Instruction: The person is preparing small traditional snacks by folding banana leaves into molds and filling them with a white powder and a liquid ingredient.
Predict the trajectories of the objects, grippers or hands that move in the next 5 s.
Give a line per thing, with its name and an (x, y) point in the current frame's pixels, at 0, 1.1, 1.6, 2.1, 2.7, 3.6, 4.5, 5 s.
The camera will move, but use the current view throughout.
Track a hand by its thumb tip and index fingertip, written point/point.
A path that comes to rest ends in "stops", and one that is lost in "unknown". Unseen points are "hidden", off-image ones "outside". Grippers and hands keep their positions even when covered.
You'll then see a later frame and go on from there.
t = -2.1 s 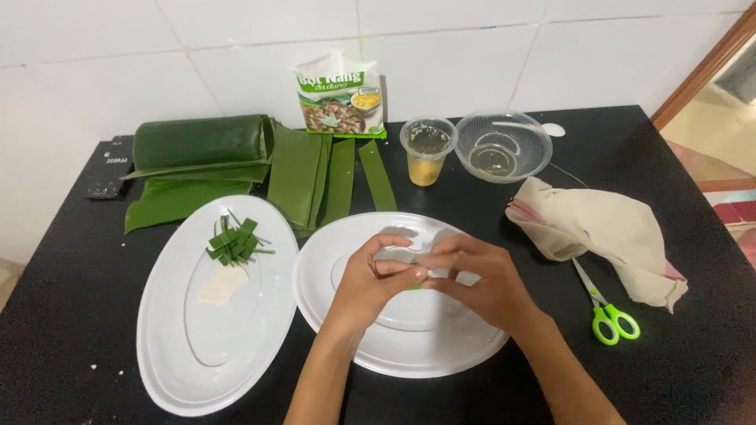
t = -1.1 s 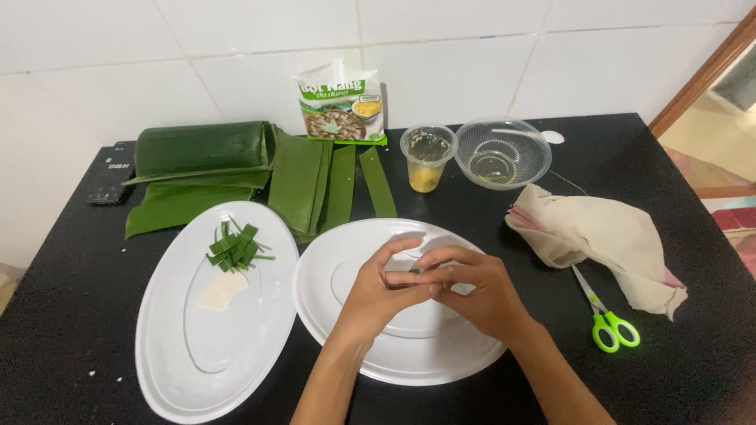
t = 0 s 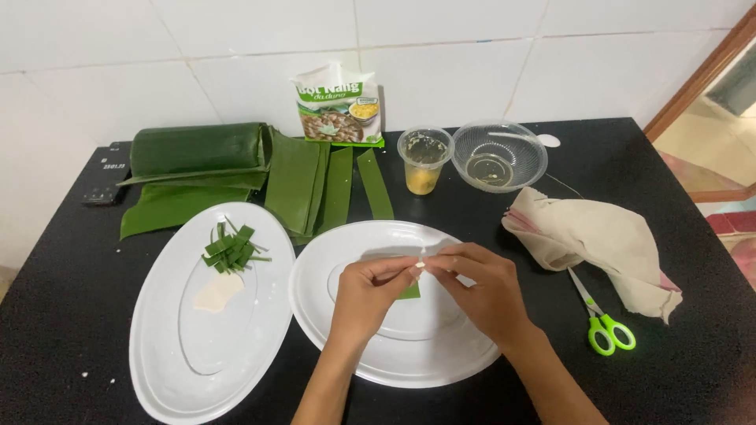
small white dough piece: (419, 264) (422, 282) (422, 283) (417, 272) (429, 265) (390, 306) stops
small banana leaf rectangle: (410, 290) (410, 290) (410, 290) (410, 290) (397, 288) (391, 306) stops
left hand: (421, 269)/(421, 257) (429, 283)/(413, 249) (427, 288)/(408, 247) (417, 279)/(402, 246) (376, 296)/(375, 276) (389, 319)/(377, 292) stops
right hand: (431, 265)/(423, 262) (422, 278)/(415, 267) (421, 283)/(414, 275) (422, 279)/(412, 268) (434, 271)/(429, 256) (394, 309)/(391, 307) (396, 317)/(402, 311) (401, 319)/(399, 318)

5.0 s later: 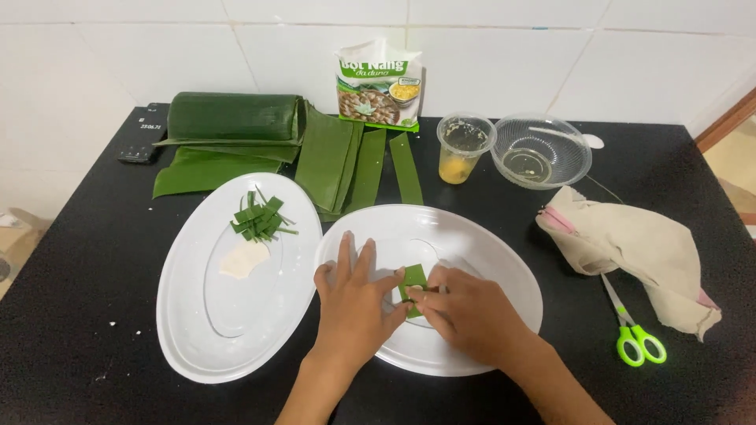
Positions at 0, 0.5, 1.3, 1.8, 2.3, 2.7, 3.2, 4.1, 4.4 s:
right hand: (423, 306)/(420, 304) (422, 303)/(419, 305) (435, 307)/(436, 314) (431, 304)/(436, 310) (423, 305)/(429, 307) (429, 314)/(429, 313) (425, 313)/(426, 313) (432, 304)/(425, 302) (432, 301)/(424, 299)

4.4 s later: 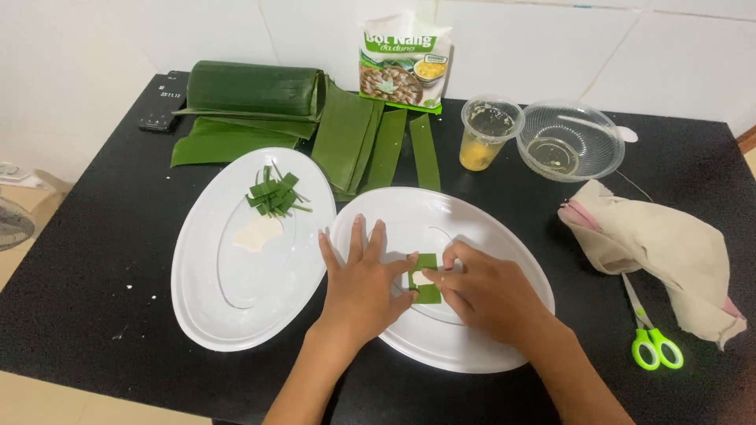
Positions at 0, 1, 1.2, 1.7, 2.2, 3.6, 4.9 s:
white plastic spoon: hidden (450, 244) (457, 248) (512, 206) (505, 127) (499, 134) (489, 137)
clear plastic cup with yellow filling: (487, 132) (487, 132) (487, 132) (487, 132) (483, 120) (470, 122) (475, 118)
left hand: (412, 295)/(412, 260) (415, 295)/(416, 260) (414, 295)/(417, 257) (436, 234)/(423, 191) (506, 140)/(468, 105) (485, 135)/(462, 78) (485, 121)/(461, 74)
right hand: (445, 287)/(436, 285) (461, 263)/(451, 247) (464, 273)/(464, 253) (524, 228)/(517, 196) (492, 123)/(514, 125) (507, 151)/(503, 135) (496, 155)/(491, 141)

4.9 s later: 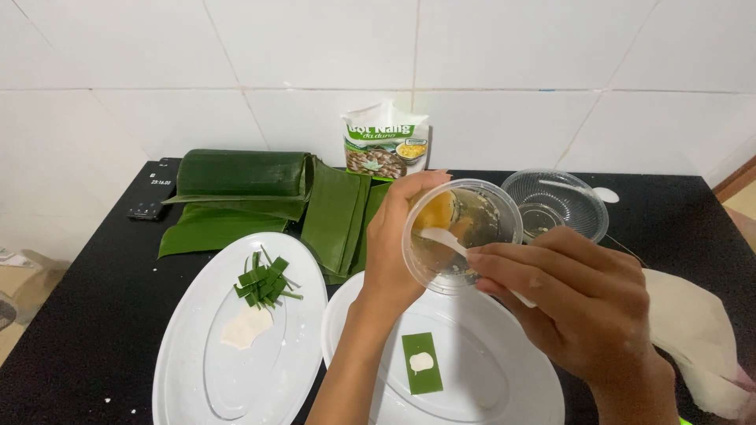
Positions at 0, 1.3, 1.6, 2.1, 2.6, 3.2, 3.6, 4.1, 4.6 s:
white plastic spoon: (472, 256) (536, 216) (513, 239) (433, 325) stops
left hand: (468, 226)/(439, 181) (481, 257)/(448, 220) (471, 267)/(458, 222) (394, 373)/(413, 362) (392, 372)/(420, 359) (390, 372)/(416, 362) (393, 369)/(415, 356) (416, 374)/(404, 335) (415, 374)/(405, 338)
right hand: (482, 275)/(475, 260) (582, 191)/(558, 206) (549, 213)/(530, 223) (435, 307)/(431, 320) (431, 308)/(429, 321) (428, 309)/(427, 322) (436, 301)/(431, 314) (444, 299)/(437, 315) (438, 302)/(431, 315)

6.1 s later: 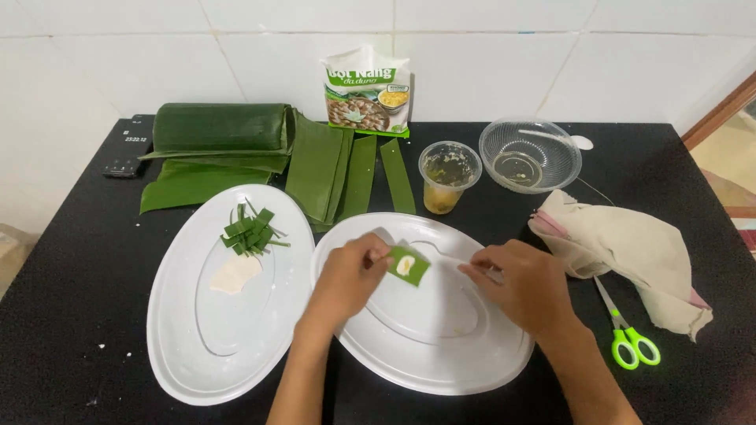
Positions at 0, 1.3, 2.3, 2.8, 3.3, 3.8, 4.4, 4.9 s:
small white dough piece: (405, 264) (426, 259) hidden hidden hidden hidden hidden hidden
small banana leaf rectangle: (406, 264) (423, 265) (421, 265) (424, 264) (427, 272) (435, 281) (430, 282) (431, 252)
left hand: (388, 265)/(391, 263) (413, 253)/(431, 255) (416, 255)/(429, 255) (417, 257)/(425, 254) (420, 263)/(424, 266) (429, 271)/(432, 276) (423, 278)/(421, 274) (425, 260)/(418, 240)
right hand: (473, 266)/(475, 260) (442, 252)/(428, 244) (436, 266)/(425, 265) (435, 256)/(429, 253) (428, 255)/(422, 254) (429, 257)/(425, 257) (431, 265)/(429, 264) (439, 264)/(447, 264)

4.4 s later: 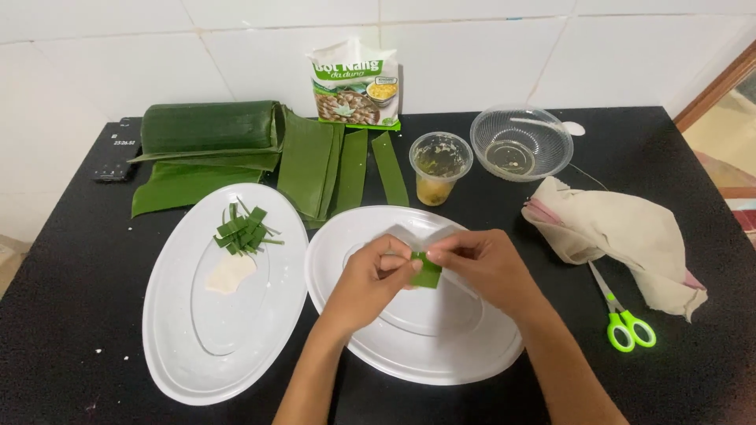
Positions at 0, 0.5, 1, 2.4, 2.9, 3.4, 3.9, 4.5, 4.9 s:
small banana leaf rectangle: (425, 270) (425, 241) (427, 245) (421, 247) (424, 249) (424, 252) (429, 261) (418, 245) (416, 240)
left hand: (418, 267)/(416, 263) (419, 249)/(412, 229) (421, 250)/(424, 246) (414, 246)/(418, 242) (418, 249)/(414, 235) (419, 251)/(394, 235) (431, 263)/(401, 239) (414, 246)/(418, 230) (416, 249)/(415, 233)
right hand: (425, 253)/(424, 252) (434, 253)/(442, 252) (434, 249)/(436, 239) (437, 255)/(428, 233) (430, 244)/(428, 242) (419, 246)/(419, 242) (422, 246)/(419, 243) (427, 248)/(426, 249) (424, 250)/(422, 249)

